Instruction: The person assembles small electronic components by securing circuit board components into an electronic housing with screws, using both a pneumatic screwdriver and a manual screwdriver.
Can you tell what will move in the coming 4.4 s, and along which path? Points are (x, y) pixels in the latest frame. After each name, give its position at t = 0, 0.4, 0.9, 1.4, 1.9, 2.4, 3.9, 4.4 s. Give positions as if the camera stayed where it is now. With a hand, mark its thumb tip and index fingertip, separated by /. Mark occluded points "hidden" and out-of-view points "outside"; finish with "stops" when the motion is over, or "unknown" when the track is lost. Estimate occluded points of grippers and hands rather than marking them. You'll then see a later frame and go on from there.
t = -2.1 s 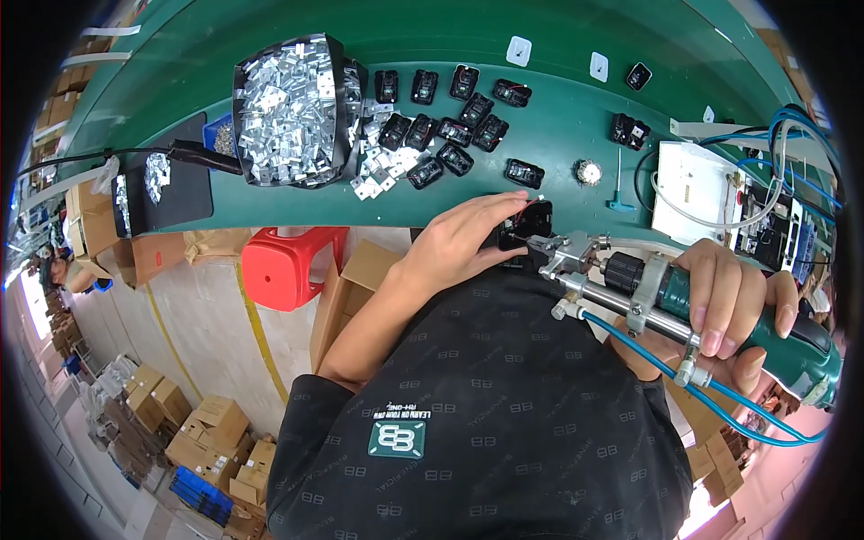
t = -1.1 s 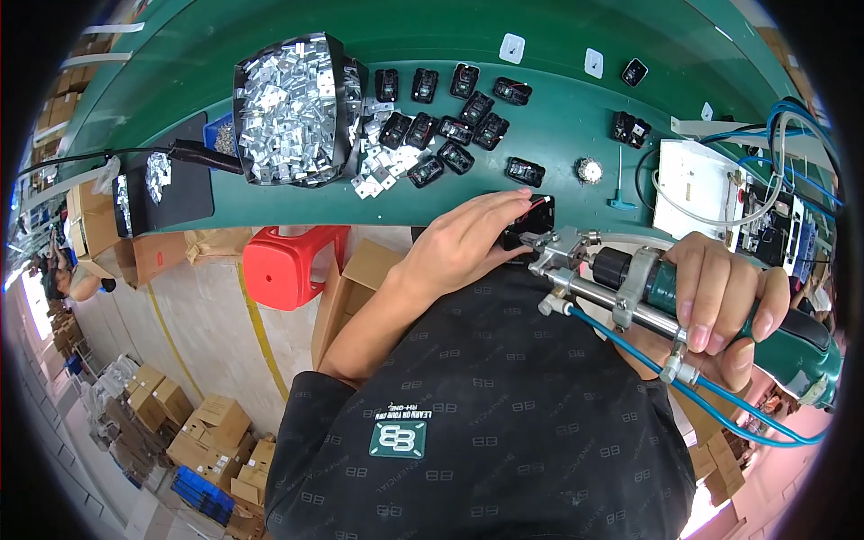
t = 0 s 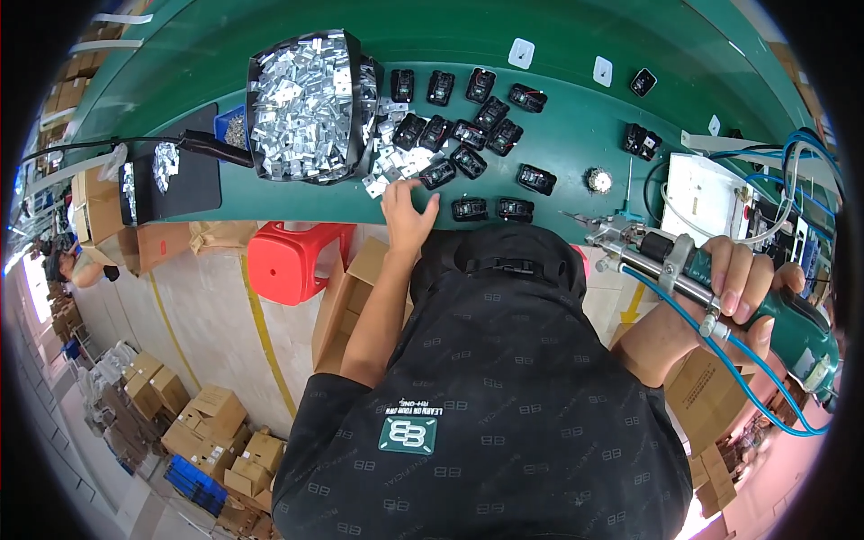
green pneumatic screwdriver: (703, 274) (697, 277) (689, 283) (678, 293) (676, 292) (671, 295) (690, 309) (684, 305)
black plastic housing: (437, 174) (439, 175) (481, 198) (537, 238) (538, 240) (538, 247) (532, 246) hidden
left hand: (437, 201)/(418, 177) (438, 198)/(422, 172) (469, 215)/(455, 173) (514, 256)/(517, 211) (515, 257)/(521, 213) (515, 263)/(526, 219) (512, 271)/(526, 216) unknown
right hand: (764, 341)/(799, 273) (758, 343)/(797, 271) (750, 359)/(792, 289) (745, 376)/(786, 313) (745, 376)/(773, 320) (733, 377)/(762, 333) (752, 397)/(790, 344) (746, 385)/(780, 339)

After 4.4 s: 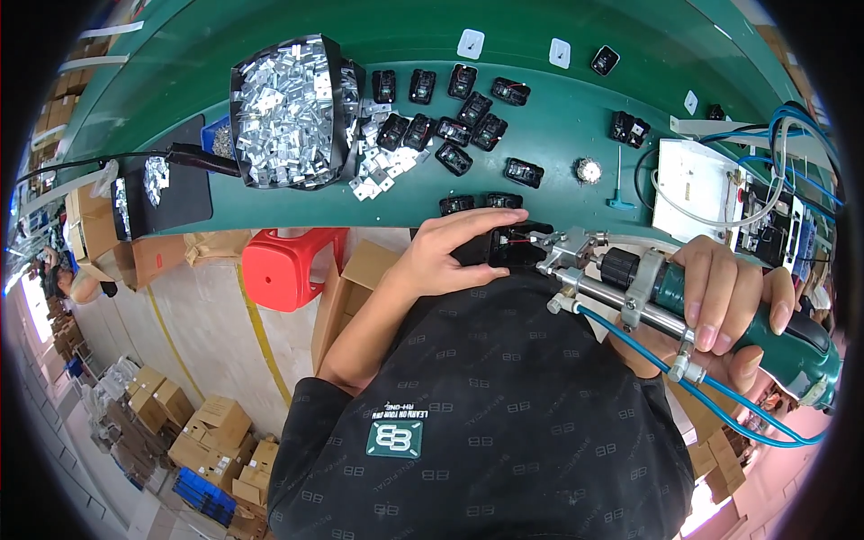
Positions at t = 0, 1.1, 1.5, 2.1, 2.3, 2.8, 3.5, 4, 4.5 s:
green pneumatic screwdriver: (678, 293) (700, 318) (680, 311) (668, 302) (649, 284) (705, 262) (698, 266) stops
black plastic housing: hidden (507, 235) (522, 240) (521, 236) (512, 241) (423, 190) (432, 190) stops
right hand: (748, 375)/(782, 324) (764, 395)/(811, 342) (752, 390)/(794, 333) (741, 382)/(764, 340) (722, 343)/(767, 267) (775, 336)/(810, 271) (764, 342)/(797, 273) (759, 343)/(794, 266) (755, 339)/(791, 256)

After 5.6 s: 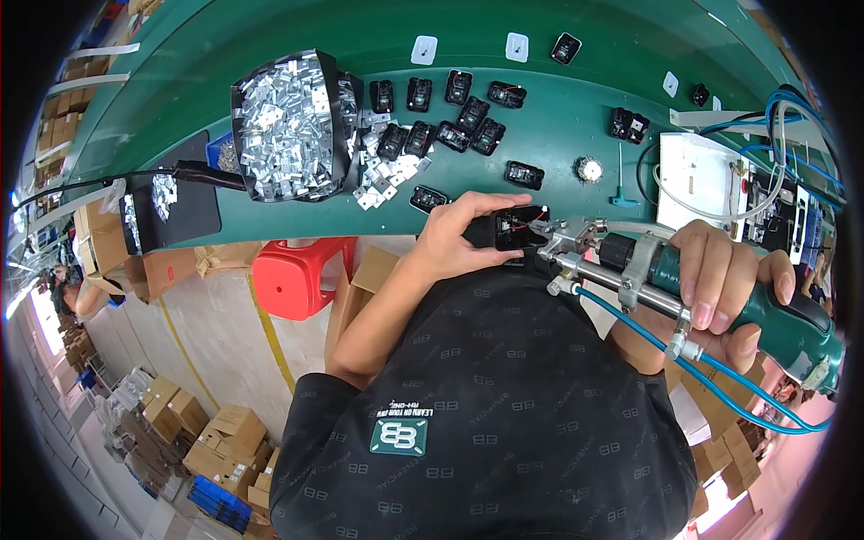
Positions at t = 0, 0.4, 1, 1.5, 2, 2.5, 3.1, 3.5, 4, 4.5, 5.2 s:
green pneumatic screwdriver: (674, 273) (667, 272) (670, 262) (686, 285) (674, 281) (664, 281) (708, 249) (692, 239) (688, 254) stops
black plastic housing: (520, 227) (526, 231) (527, 232) (520, 217) (522, 219) (530, 218) (457, 169) stops
left hand: (516, 255)/(509, 204) (520, 259)/(518, 208) (519, 258)/(518, 210) (518, 246)/(509, 194) (521, 248)/(513, 197) (524, 245)/(523, 196) (459, 183)/(444, 156) (442, 176)/(429, 164) (521, 206)/(525, 187) (517, 210)/(521, 202) (521, 208)/(528, 207)
right hand: (750, 354)/(788, 290) (748, 355)/(785, 285) (754, 328)/(780, 275) (761, 367)/(805, 308) (753, 368)/(791, 311) (738, 364)/(763, 323) (776, 327)/(811, 273) (757, 312)/(790, 251) (755, 329)/(788, 275) (753, 339)/(785, 284) (748, 335)/(781, 284)

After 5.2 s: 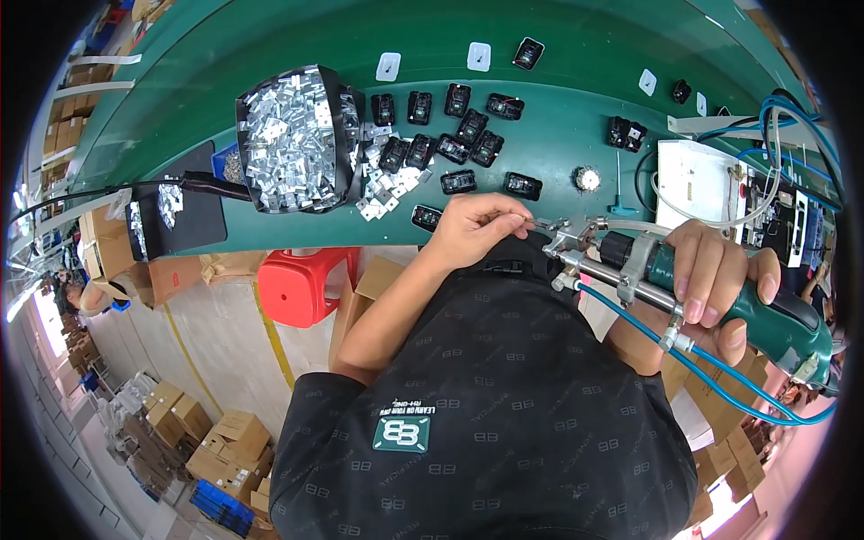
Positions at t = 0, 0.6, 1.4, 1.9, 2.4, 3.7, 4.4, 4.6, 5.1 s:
green pneumatic screwdriver: (670, 270) (678, 271) (657, 268) (651, 267) (658, 272) (647, 293) (646, 296) (637, 299) (663, 311)
black plastic housing: (393, 154) (393, 154) (393, 154) (393, 154) (387, 160) (512, 245) (515, 246) (516, 249) (512, 231)
left hand: (517, 220)/(525, 218) (509, 212)/(517, 207) (481, 202)/(507, 198) (412, 178)/(373, 158) (405, 172)/(379, 160) (504, 259)/(511, 214) (499, 264)/(515, 223) (499, 263)/(517, 226) (499, 246)/(510, 207)
right hand: (735, 343)/(768, 292) (741, 349)/(776, 300) (723, 339)/(756, 288) (717, 335)/(747, 279) (726, 344)/(758, 286) (714, 375)/(751, 324) (714, 368)/(740, 327) (702, 370)/(729, 331) (734, 389)/(780, 333)

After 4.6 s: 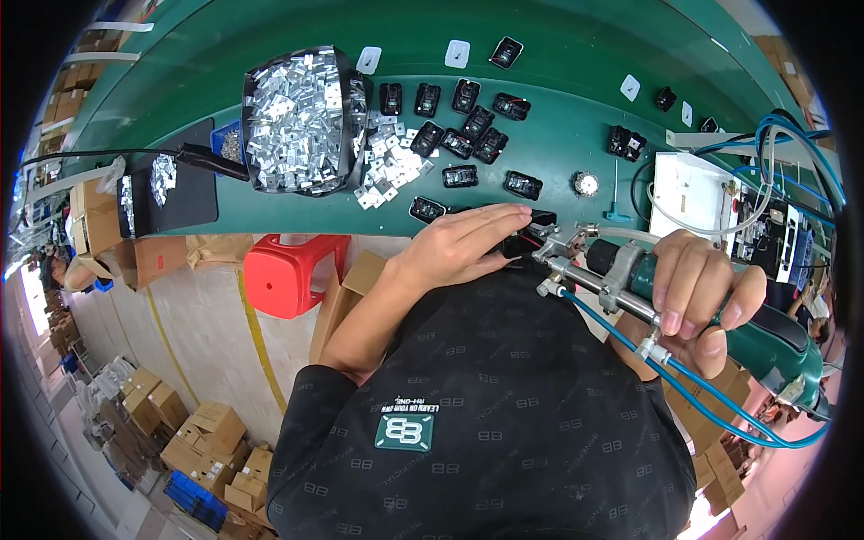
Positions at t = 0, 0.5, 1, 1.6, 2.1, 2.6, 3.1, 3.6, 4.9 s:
green pneumatic screwdriver: (651, 281) (674, 293) (661, 280) (657, 273) (705, 261) (685, 241) (676, 246) (674, 251) (649, 250)
black plastic housing: (529, 234) (525, 217) (537, 217) (537, 213) (428, 178) stops
black plastic housing: (427, 139) (427, 139) (427, 139) (427, 139) (427, 139) (427, 139) (425, 141) (504, 197) (530, 214)
left hand: (501, 254)/(524, 217) (502, 238)/(517, 199) (512, 244)/(527, 199) (516, 243)/(532, 197) (425, 199)/(415, 172) (430, 171)/(406, 147) (434, 161)/(416, 140) (498, 223)/(498, 184) (513, 241)/(524, 199)
right hand: (714, 347)/(736, 312) (742, 366)/(783, 311) (737, 356)/(762, 300) (730, 338)/(743, 298) (771, 329)/(805, 270) (755, 309)/(787, 235) (746, 312)/(777, 247) (743, 320)/(777, 258) (721, 315)/(735, 274)

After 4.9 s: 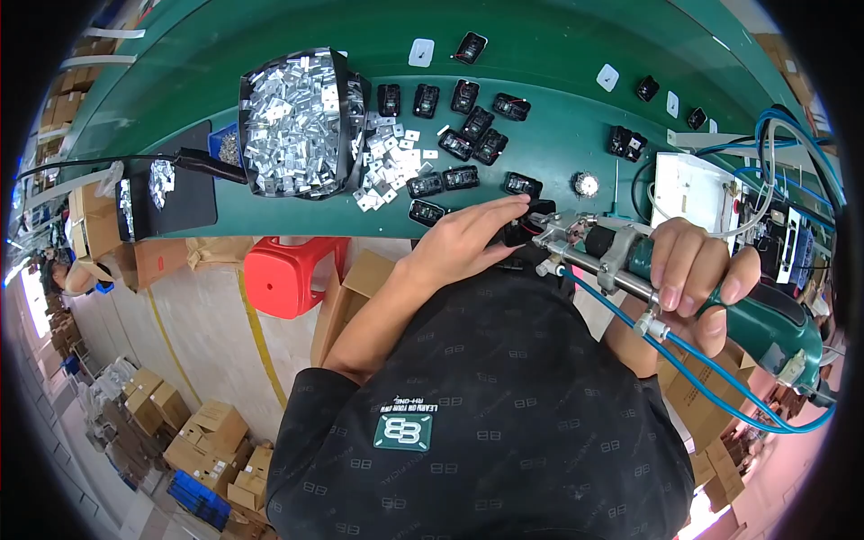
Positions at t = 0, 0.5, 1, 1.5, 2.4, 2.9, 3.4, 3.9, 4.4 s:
green pneumatic screwdriver: (648, 265) (681, 289) (652, 270) (639, 272) (693, 246) (688, 236) (693, 242) (686, 244) (688, 261)
black plastic housing: (529, 224) (526, 199) (529, 206) (531, 206) (432, 148) (430, 154) (426, 154) stops
black plastic housing: (456, 144) (456, 144) (456, 144) (456, 144) (456, 144) (456, 144) (466, 143) (488, 181) (508, 195)
left hand: (512, 247)/(523, 205) (506, 225)/(516, 182) (511, 230)/(524, 190) (517, 229)/(528, 188) (429, 165)/(420, 139) (437, 164)/(434, 135) (451, 163)/(455, 137) (483, 205)/(477, 169) (502, 219)/(501, 177)
right hand: (718, 333)/(734, 291) (745, 360)/(795, 295) (727, 343)/(752, 291) (710, 338)/(724, 300) (763, 321)/(793, 262) (756, 307)/(775, 252) (758, 319)/(789, 241) (757, 322)/(784, 245) (757, 344)/(772, 290)

